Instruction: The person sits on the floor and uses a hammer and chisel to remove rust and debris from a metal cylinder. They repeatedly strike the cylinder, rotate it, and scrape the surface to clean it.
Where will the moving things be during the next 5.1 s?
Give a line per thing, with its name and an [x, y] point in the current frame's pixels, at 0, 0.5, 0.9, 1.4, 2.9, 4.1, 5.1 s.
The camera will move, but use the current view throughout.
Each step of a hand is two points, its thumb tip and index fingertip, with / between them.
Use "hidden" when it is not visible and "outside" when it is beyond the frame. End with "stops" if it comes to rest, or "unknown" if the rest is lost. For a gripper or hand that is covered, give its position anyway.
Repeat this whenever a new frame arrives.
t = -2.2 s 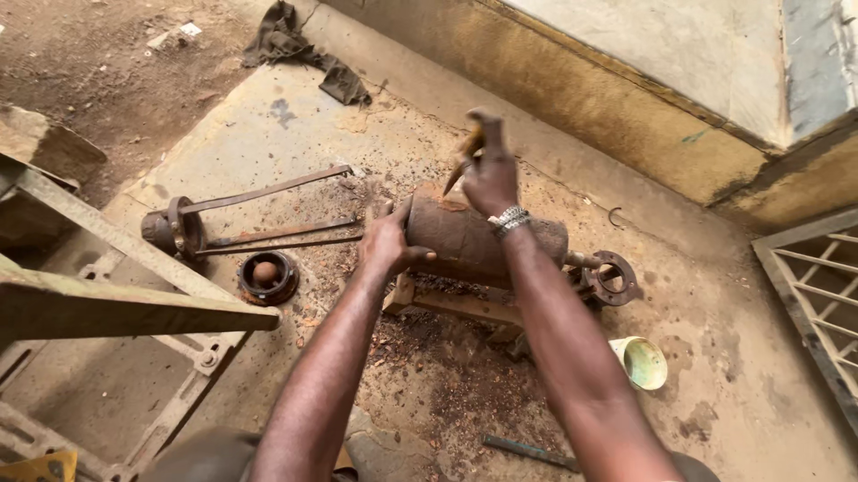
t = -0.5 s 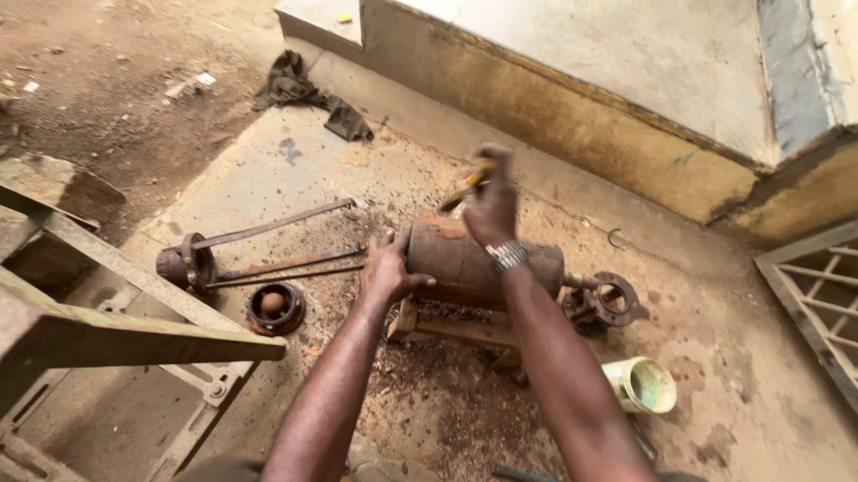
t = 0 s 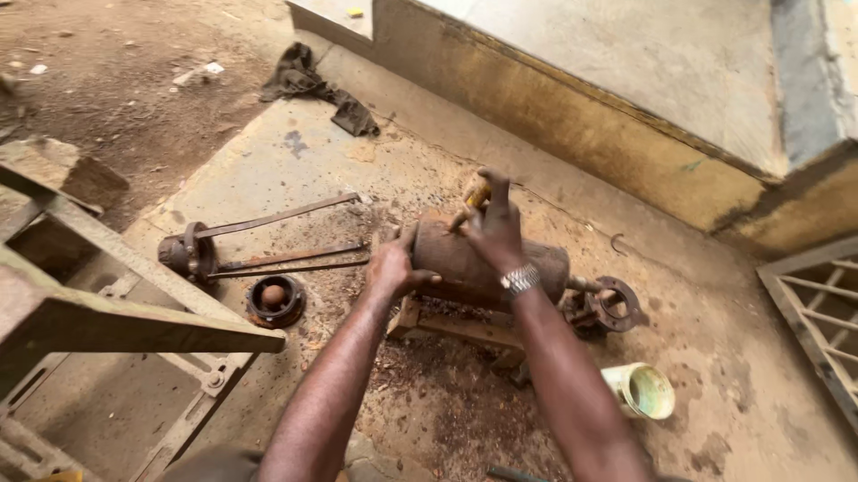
yellow chisel-tipped hammer: [472, 202] [523, 190] [482, 203] [493, 204] [512, 193] [492, 196] [471, 187]
right hand: [474, 201]/[487, 164] [516, 182]/[542, 173] [491, 206]/[490, 178] [494, 198]/[498, 172] [507, 184]/[532, 154] [488, 197]/[503, 164] [459, 189]/[466, 178]

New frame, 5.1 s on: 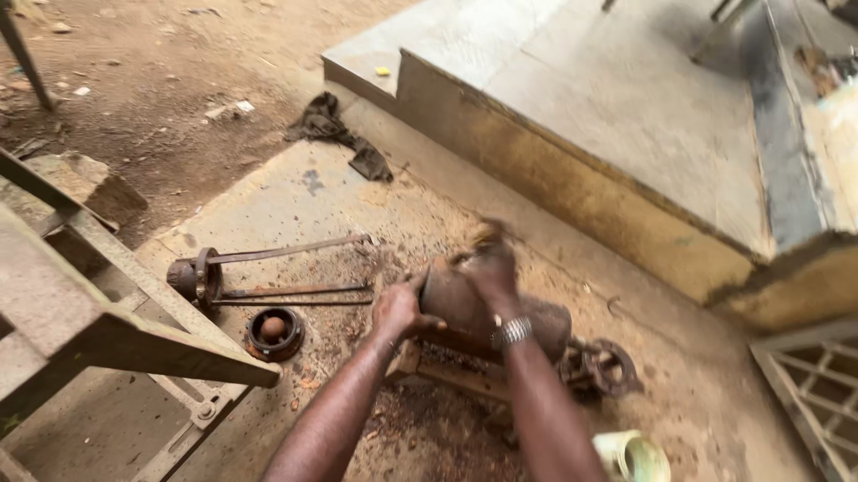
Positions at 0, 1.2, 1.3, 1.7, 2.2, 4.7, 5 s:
rusty metal cylinder with shaft: [492, 311] [495, 321] [497, 321] [497, 321] [503, 325] [456, 364] [450, 365]
yellow chisel-tipped hammer: [480, 242] [534, 254] [542, 254] [548, 349] [574, 361] [600, 426] [587, 406]
left hand: [444, 331]/[425, 267] [438, 326]/[412, 268] [439, 326]/[413, 271] [439, 324]/[413, 264] [424, 367]/[400, 379] outside [208, 456]/[196, 466]
right hand: [468, 243]/[476, 233] [527, 251]/[533, 242] [543, 242]/[548, 240] [540, 358]/[539, 345] [568, 372]/[570, 358] [590, 397]/[597, 376] [577, 413]/[603, 374]

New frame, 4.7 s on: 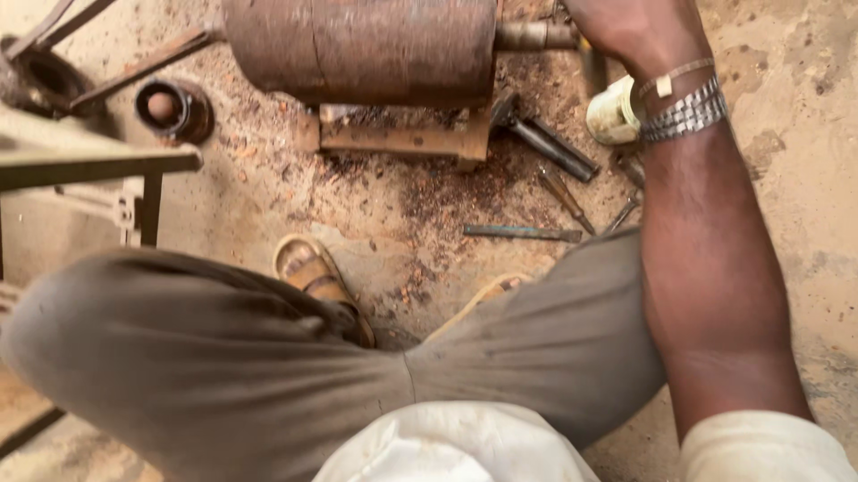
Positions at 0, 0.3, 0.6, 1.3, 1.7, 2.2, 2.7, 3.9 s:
rusty metal cylinder with shaft: [359, 48] [365, 55] [377, 57] [422, 15] [399, 32] [413, 40] [403, 43] [416, 44]
yellow chisel-tipped hammer: [590, 56] [579, 35] [568, 37] [596, 16] [564, 74] outside outside outside
left hand: [187, 342]/[188, 348] [209, 235]/[215, 243] [202, 168]/[216, 179] [4, 148]/outside [361, 20]/outside [369, 82]/outside [371, 75]/outside [374, 92]/outside
right hand: [570, 15]/outside [563, 53]/outside [560, 52]/[581, 21] [573, 12]/outside [590, 18]/[589, 2] outside outside outside

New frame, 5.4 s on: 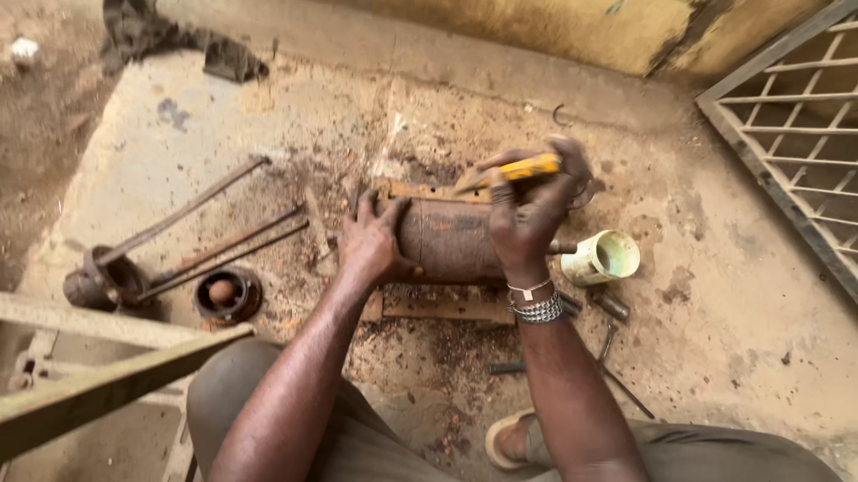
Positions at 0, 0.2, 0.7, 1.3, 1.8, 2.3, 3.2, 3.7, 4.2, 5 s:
yellow chisel-tipped hammer: [515, 171] [501, 171] [474, 186] [457, 195] [459, 187] [516, 158] [515, 182] [549, 173] [526, 168] [512, 180]
left hand: [421, 282]/[403, 200] [420, 281]/[402, 197] [422, 276]/[405, 198] [415, 262]/[408, 205] [420, 269]/[382, 190] [414, 256]/[391, 191] [413, 247]/[401, 189] [394, 218]/[404, 186] [395, 222]/[405, 188] [396, 235]/[405, 186]
right hand: [481, 169]/[511, 136] [487, 167]/[515, 137] [462, 184]/[483, 143] [447, 190]/[465, 152] [465, 166]/[489, 133] [478, 154]/[514, 117] [512, 167]/[538, 144] [500, 174]/[526, 151] [502, 175]/[539, 142] [498, 176]/[511, 144]

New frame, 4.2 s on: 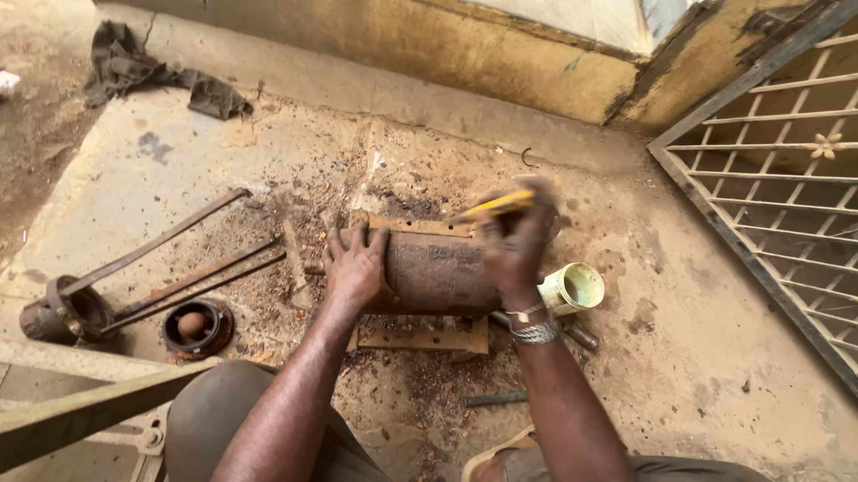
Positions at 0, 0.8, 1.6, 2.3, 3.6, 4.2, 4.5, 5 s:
yellow chisel-tipped hammer: [495, 206] [482, 217] [459, 222] [501, 210] [479, 222] [475, 218] [476, 225] [469, 221]
left hand: [373, 256]/[383, 224] [373, 268]/[382, 221] [381, 262]/[385, 221] [386, 266]/[386, 219] [384, 267]/[385, 220] [377, 264]/[386, 223] [388, 279]/[384, 225] [371, 265]/[386, 219]
right hand: [473, 212]/[506, 183] [469, 213]/[481, 184] [460, 217]/[469, 182] [480, 209]/[503, 185] [467, 215]/[483, 185] [465, 217]/[477, 194] [468, 223]/[478, 204] [465, 217]/[464, 195]

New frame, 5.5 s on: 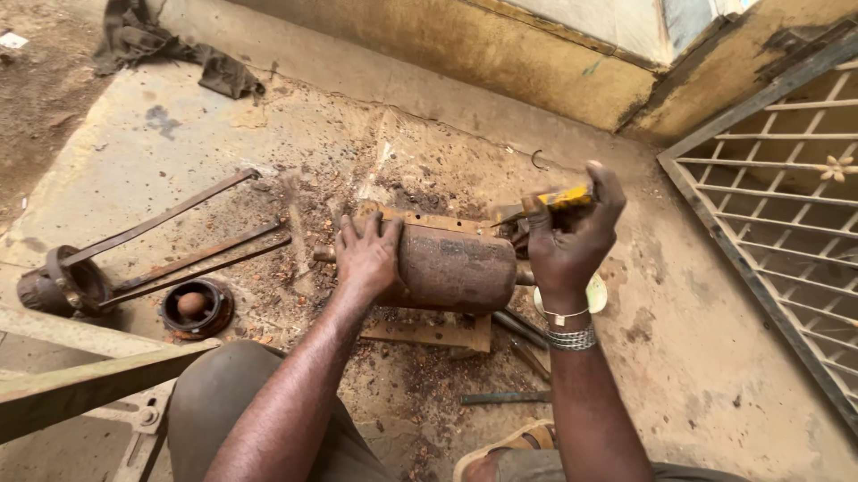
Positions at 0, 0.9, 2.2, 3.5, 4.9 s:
yellow chisel-tipped hammer: [552, 202] [572, 210] [555, 231] [554, 286] [433, 211]
left hand: [381, 256]/[395, 212] [384, 255]/[394, 210] [409, 282]/[397, 214] [278, 234]/[289, 219] [380, 287]/[360, 216]
right hand: [530, 198]/[578, 175] [554, 198]/[592, 181] [552, 227]/[593, 201] [547, 264]/[539, 271] [420, 207]/[443, 171]

